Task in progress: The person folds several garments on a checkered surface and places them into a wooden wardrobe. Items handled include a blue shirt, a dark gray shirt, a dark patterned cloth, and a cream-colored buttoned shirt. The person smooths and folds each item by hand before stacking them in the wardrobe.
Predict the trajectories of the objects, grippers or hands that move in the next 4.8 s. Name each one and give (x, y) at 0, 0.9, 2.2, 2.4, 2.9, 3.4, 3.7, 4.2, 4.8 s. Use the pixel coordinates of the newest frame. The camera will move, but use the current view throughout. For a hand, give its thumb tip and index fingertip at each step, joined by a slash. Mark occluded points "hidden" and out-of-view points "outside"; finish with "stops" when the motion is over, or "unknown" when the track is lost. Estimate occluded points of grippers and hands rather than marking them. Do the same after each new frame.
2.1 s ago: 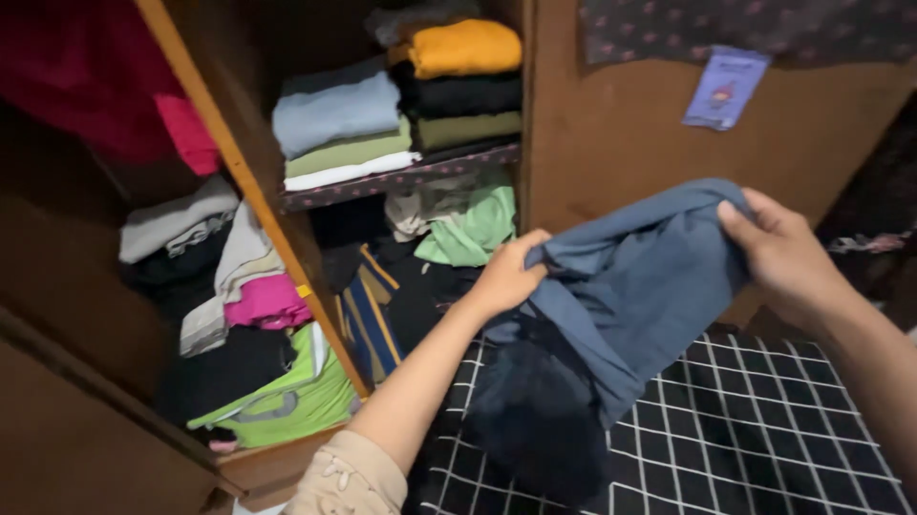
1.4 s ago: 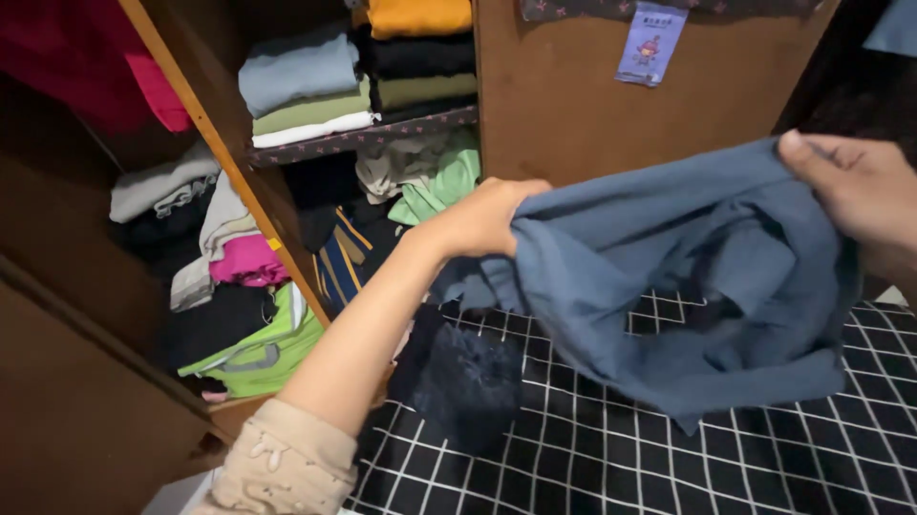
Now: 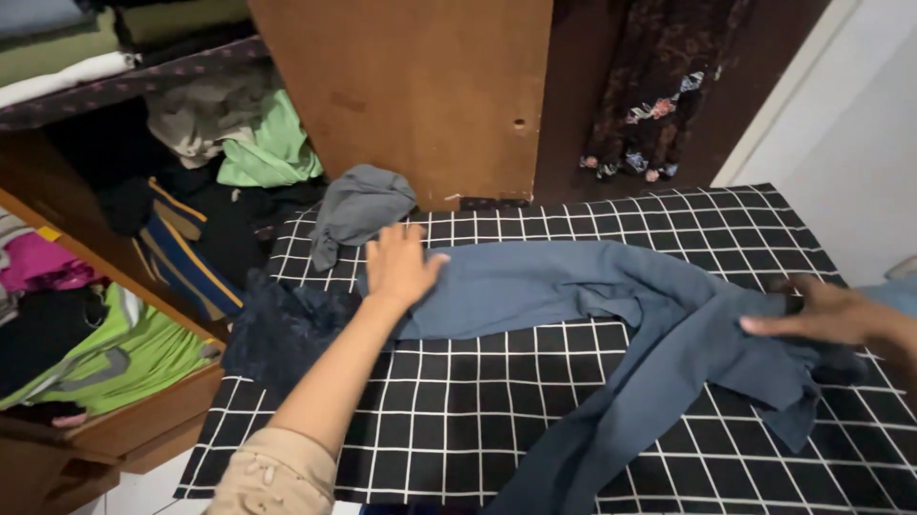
blue garment: (630, 308) (614, 294) (594, 278) (599, 282) (601, 278) (575, 281) (528, 273) (530, 280) (523, 282)
left hand: (441, 258)/(417, 234) (637, 500)/(581, 436) (395, 261)/(410, 265) (402, 271)/(405, 275) (590, 303)/(599, 270) (511, 232)/(527, 235) (518, 206)/(521, 232) (486, 237)/(468, 210) (492, 271)/(471, 276)
right hand: (747, 324)/(773, 290) (780, 302)/(736, 269) (742, 225)/(749, 198) (701, 236)/(729, 235) (703, 239)/(726, 251) (716, 247)/(731, 203) (554, 318)/(541, 285) (618, 315)/(611, 272) (624, 260)/(652, 261)

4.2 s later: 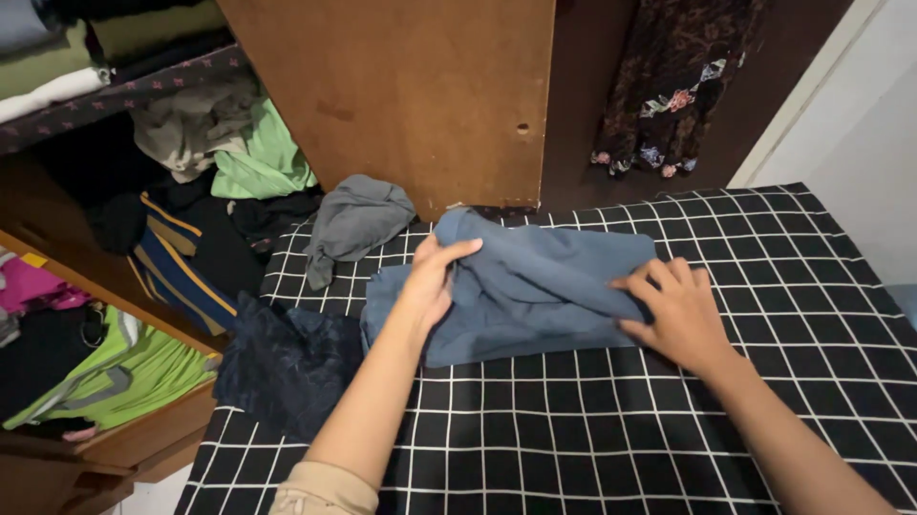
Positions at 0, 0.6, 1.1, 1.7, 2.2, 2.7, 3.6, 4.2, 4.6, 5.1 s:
blue garment: (530, 293) (525, 293) (532, 300) (595, 307) (521, 294) (529, 302) (538, 309) (470, 321) (457, 322) (408, 273)
left hand: (482, 249)/(464, 219) (489, 283)/(469, 287) (573, 254)/(556, 233) (663, 293)/(649, 247) (513, 230)/(508, 275) (509, 267)/(493, 263) (549, 276)/(526, 270) (432, 326)/(431, 325) (425, 315)/(410, 364) (365, 284)/(357, 288)
right hand: (624, 329)/(616, 284) (632, 270)/(662, 270) (649, 291)/(648, 289) (746, 296)/(740, 306) (512, 299)/(542, 260) (594, 354)/(584, 320) (606, 285)/(625, 298) (468, 282)/(497, 296) (484, 306)/(500, 303) (453, 270)/(449, 255)

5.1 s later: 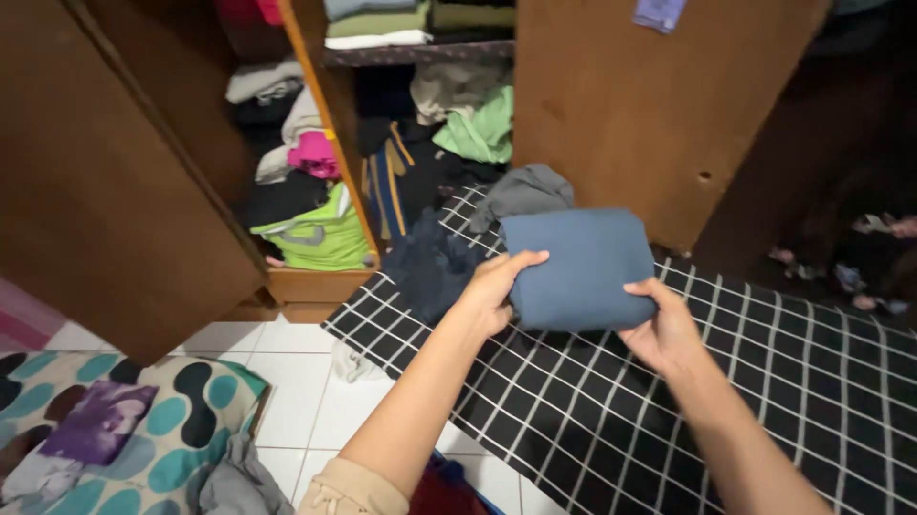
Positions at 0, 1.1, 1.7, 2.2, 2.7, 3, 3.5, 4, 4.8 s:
blue garment: (577, 269) outside outside outside stops
dark gray shirt: (527, 192) (527, 192) (527, 192) (541, 236) (579, 226) (662, 240) (633, 316) (664, 276) (725, 254)
left hand: (548, 253)/(535, 257) outside outside (503, 197)/(502, 171) (542, 185)/(549, 194) (583, 213)/(595, 216) (603, 296)/(609, 271) (651, 234)/(635, 232) (678, 120)/(691, 121)
right hand: (626, 280)/(624, 269) outside outside (543, 241)/(581, 231) (631, 197)/(625, 220) (697, 296)/(697, 250) (676, 346)/(708, 298) (772, 276)/(773, 267) (832, 355)/(916, 327)

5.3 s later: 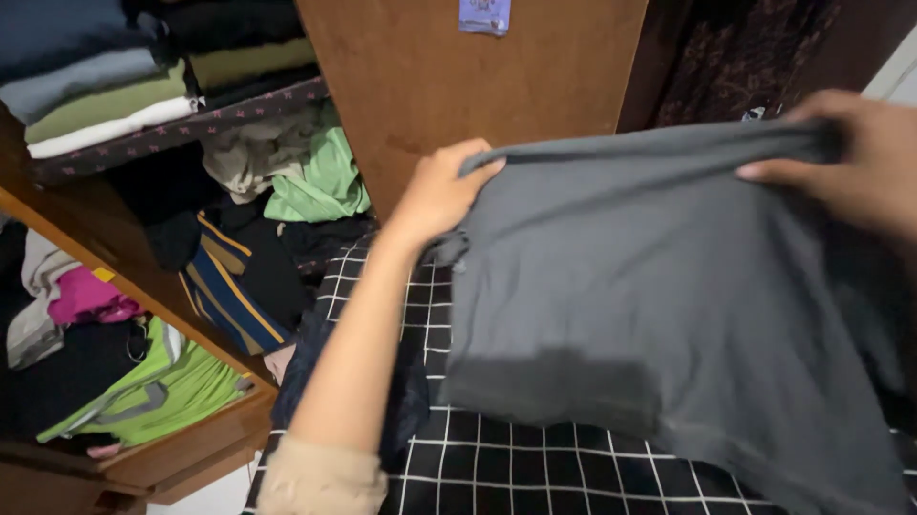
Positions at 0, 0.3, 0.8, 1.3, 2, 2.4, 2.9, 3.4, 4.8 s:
dark gray shirt: (659, 293) (600, 347) (601, 327) (613, 350) (609, 327) (624, 347) (620, 338) (622, 327) (644, 341)
left hand: (494, 169)/(492, 171) (565, 346)/(552, 319) (549, 391)/(548, 376) (521, 238)/(519, 232) (533, 264)/(540, 271) (551, 299)/(571, 268) (540, 286)/(525, 224) (590, 287)/(605, 281) (579, 278)/(579, 288)
right hand: (755, 176)/(787, 139) (634, 327)/(645, 321) (596, 387)/(597, 392) (695, 319)/(670, 287) (672, 266)/(653, 284) (693, 293)/(663, 294) (685, 287)/(664, 265) (650, 217)/(611, 223) (697, 231)/(707, 239)

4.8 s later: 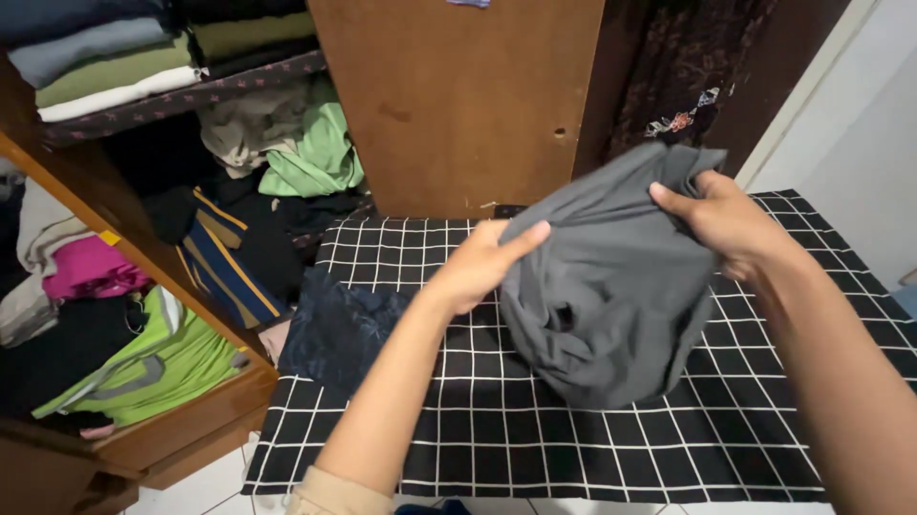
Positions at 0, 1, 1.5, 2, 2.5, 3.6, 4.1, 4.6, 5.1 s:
dark gray shirt: (609, 286) (549, 285) (552, 275) (616, 305) (689, 300) (642, 343) (677, 319) (668, 269) (659, 252)
left hand: (549, 225)/(551, 239) (522, 247)/(501, 217) (518, 247)/(496, 187) (630, 230)/(654, 150) (614, 303)/(611, 271) (591, 366)/(581, 354) (617, 345)/(612, 337) (585, 189)/(594, 197) (549, 192)/(515, 173)
right hand: (657, 188)/(667, 198) (547, 315)/(576, 294) (592, 220)/(602, 218) (674, 260)/(703, 162) (756, 176)/(740, 194) (744, 343)/(755, 334) (805, 231)/(795, 237) (815, 191)/(827, 177) (852, 136)/(859, 131)

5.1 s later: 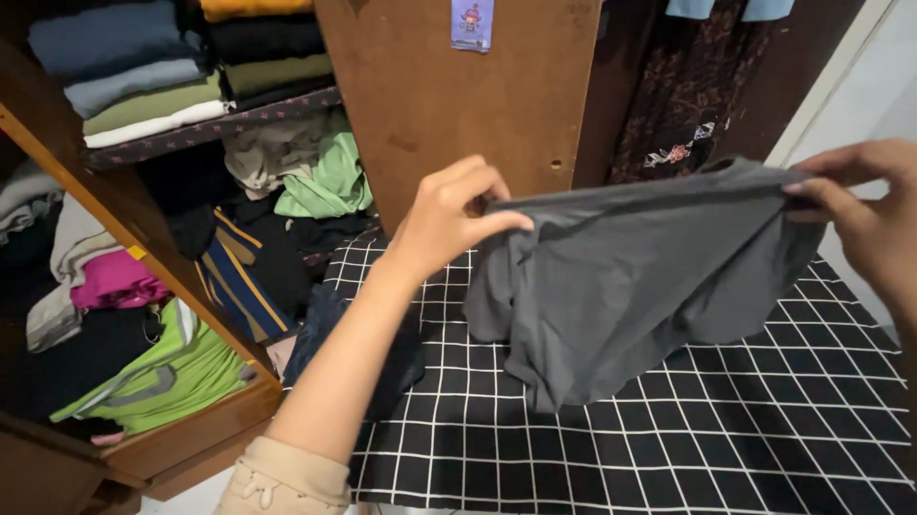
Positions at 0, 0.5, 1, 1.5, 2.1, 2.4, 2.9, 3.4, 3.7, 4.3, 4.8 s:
dark gray shirt: (630, 279) (632, 239) (648, 181) (677, 236) (639, 340) (643, 338) (676, 303) (664, 279) (698, 200) (637, 278) (598, 218)
left hand: (528, 224)/(498, 208) (431, 168)/(433, 131) (429, 83)/(430, 67) (504, 163)/(503, 173) (478, 422)/(490, 370) (471, 347)/(476, 344) (562, 283)/(550, 299) (519, 244)/(522, 247) (460, 115)/(472, 130) (461, 153)/(459, 150) (457, 192)/(444, 173)
right hand: (802, 178)/(808, 174) (826, 130)/(848, 119) outside (901, 63)/(887, 46) (598, 459)/(620, 445) (655, 466)/(664, 459) (757, 338)/(735, 346) (796, 310)/(818, 283) outside (850, 143)/(884, 142) (806, 231)/(817, 229)

